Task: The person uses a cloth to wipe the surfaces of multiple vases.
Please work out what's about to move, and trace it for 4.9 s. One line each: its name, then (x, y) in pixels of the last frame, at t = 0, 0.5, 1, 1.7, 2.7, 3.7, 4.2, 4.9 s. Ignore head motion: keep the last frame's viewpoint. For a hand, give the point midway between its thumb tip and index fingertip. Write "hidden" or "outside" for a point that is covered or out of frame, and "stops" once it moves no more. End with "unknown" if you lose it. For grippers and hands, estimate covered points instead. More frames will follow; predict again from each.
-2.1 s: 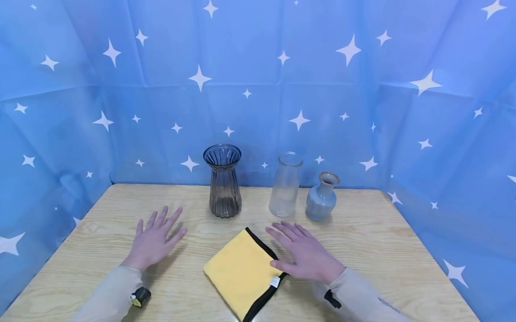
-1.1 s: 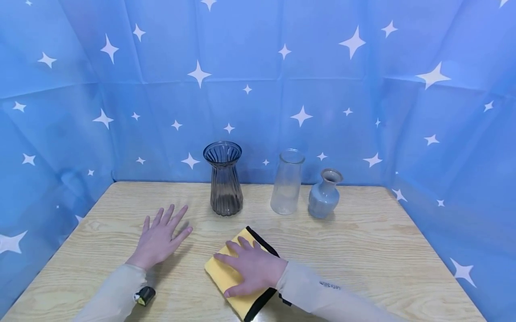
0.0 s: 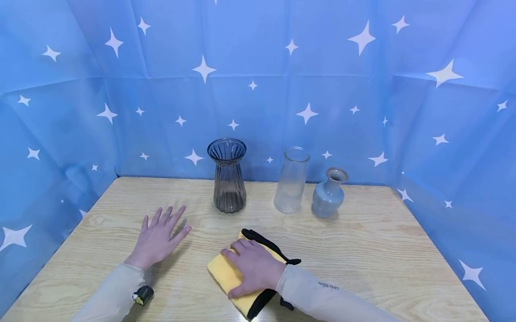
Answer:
yellow cloth with black trim: (244, 274) (247, 279) (249, 269) (259, 253) (275, 240) (277, 231) (273, 216) (261, 216)
dark ribbed glass vase: (229, 177) (229, 177) (229, 177) (229, 177) (229, 177) (239, 187) (243, 194) (244, 198)
right hand: (231, 273) (234, 273) (238, 254) (249, 235) (266, 215) (275, 201) (274, 183) (273, 183)

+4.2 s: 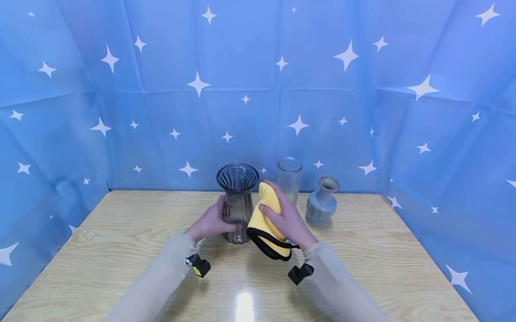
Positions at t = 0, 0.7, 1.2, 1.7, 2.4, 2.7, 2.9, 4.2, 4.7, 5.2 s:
yellow cloth with black trim: (268, 225) (255, 226) (255, 232) (256, 222) (258, 250) (259, 256) (261, 260) (273, 229) (273, 235) (277, 257)
dark ribbed glass vase: (238, 205) (239, 208) (238, 207) (239, 207) (241, 208) (241, 208) (241, 208) (245, 209) (249, 210) (251, 212)
left hand: (243, 213) (245, 216) (245, 216) (246, 219) (246, 218) (246, 219) (246, 219) (251, 220) (254, 218) (253, 216)
right hand: (268, 192) (267, 193) (265, 198) (267, 193) (265, 217) (266, 223) (267, 226) (276, 193) (277, 203) (278, 226)

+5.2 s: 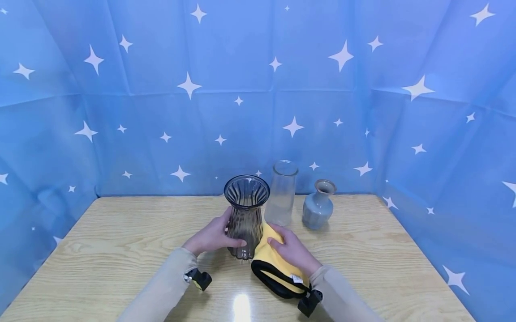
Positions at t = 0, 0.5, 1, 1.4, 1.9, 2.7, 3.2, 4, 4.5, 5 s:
yellow cloth with black trim: (273, 264) (276, 271) (279, 267) (278, 250) (281, 232) (273, 241) (277, 262) (278, 271) (278, 249) (277, 239)
left hand: (249, 222) (248, 222) (250, 224) (250, 225) (247, 223) (253, 215) stops
right hand: (274, 231) (272, 243) (275, 233) (275, 218) (287, 197) (276, 209) (275, 230) (274, 243) (274, 216) (277, 201)

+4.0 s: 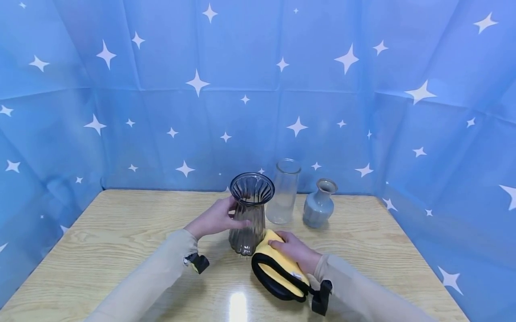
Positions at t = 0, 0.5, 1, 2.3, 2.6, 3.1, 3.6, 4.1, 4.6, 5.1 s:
yellow cloth with black trim: (278, 267) (279, 244) (279, 234) (281, 258) (282, 268) (282, 271) (283, 266) (277, 250) (274, 236) (276, 231)
right hand: (275, 239) (276, 213) (280, 198) (277, 226) (276, 238) (276, 244) (276, 235) (274, 220) (278, 201) (282, 199)

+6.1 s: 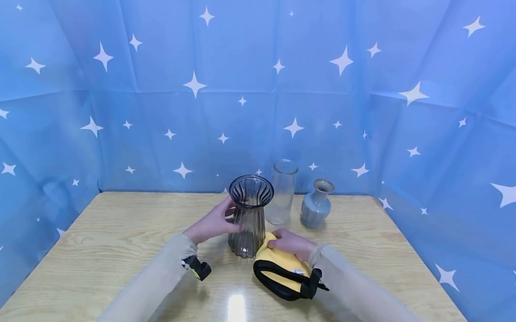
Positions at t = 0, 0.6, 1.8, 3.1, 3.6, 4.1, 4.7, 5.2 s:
yellow cloth with black trim: (281, 267) (280, 263) (281, 231) (286, 268) (283, 271) (279, 249) (273, 230) (280, 252)
left hand: (251, 210) (250, 221) (254, 220) (247, 225) (252, 223) stops
right hand: (272, 243) (273, 234) (282, 199) (276, 246) (273, 243) (272, 218) (281, 195) (274, 221)

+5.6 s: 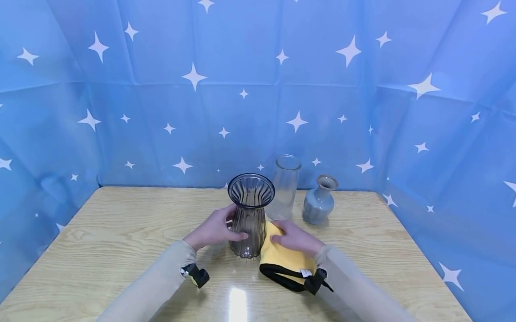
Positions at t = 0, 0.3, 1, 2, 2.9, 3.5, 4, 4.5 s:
yellow cloth with black trim: (285, 259) (283, 261) (286, 249) (282, 229) (284, 267) (282, 271) (281, 253) (276, 232)
right hand: (274, 233) (275, 241) (275, 220) (284, 196) (276, 238) (277, 240) (276, 221) (286, 197)

